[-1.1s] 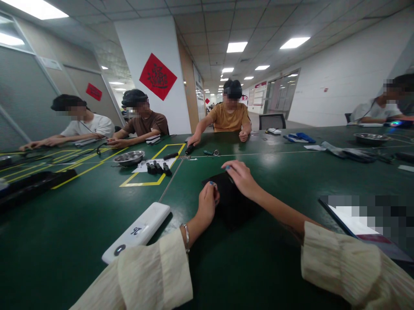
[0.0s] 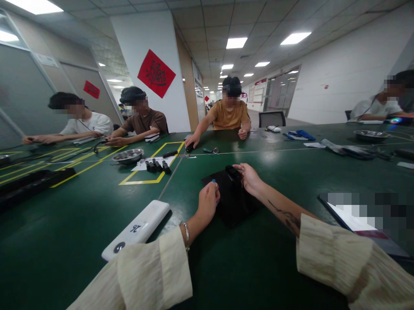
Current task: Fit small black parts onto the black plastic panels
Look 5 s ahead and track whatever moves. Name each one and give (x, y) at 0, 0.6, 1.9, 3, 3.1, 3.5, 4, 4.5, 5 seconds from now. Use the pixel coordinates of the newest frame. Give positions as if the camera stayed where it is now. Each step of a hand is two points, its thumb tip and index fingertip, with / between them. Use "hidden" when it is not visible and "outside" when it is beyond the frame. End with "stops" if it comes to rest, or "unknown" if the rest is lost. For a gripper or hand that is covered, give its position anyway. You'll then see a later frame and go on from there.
black plastic panel: (233, 196) (233, 195) (237, 188) (224, 192) (224, 191) (229, 190) stops
small black mounting bracket: (234, 176) hidden hidden (240, 186) (240, 186) (247, 186) stops
left hand: (215, 183)/(216, 193) (216, 184)/(220, 189) (216, 183)/(216, 191) (220, 187)/(221, 196) (220, 187)/(221, 196) (223, 186)/(224, 197) (222, 185)/(223, 198) (223, 185)/(222, 197) (221, 185)/(220, 194)

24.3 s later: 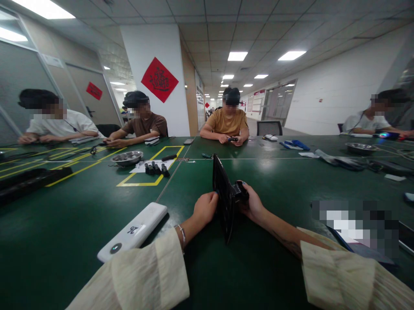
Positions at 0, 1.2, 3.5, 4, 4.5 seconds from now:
black plastic panel: (224, 197) (223, 197) (221, 204) (220, 205) (217, 210)
small black mounting bracket: (240, 192) (240, 192) (241, 186) (239, 186) (224, 187)
right hand: (242, 184)/(237, 184) (242, 183)/(236, 187) (233, 190)/(239, 174) (232, 191)/(238, 174) (221, 196)/(222, 175)

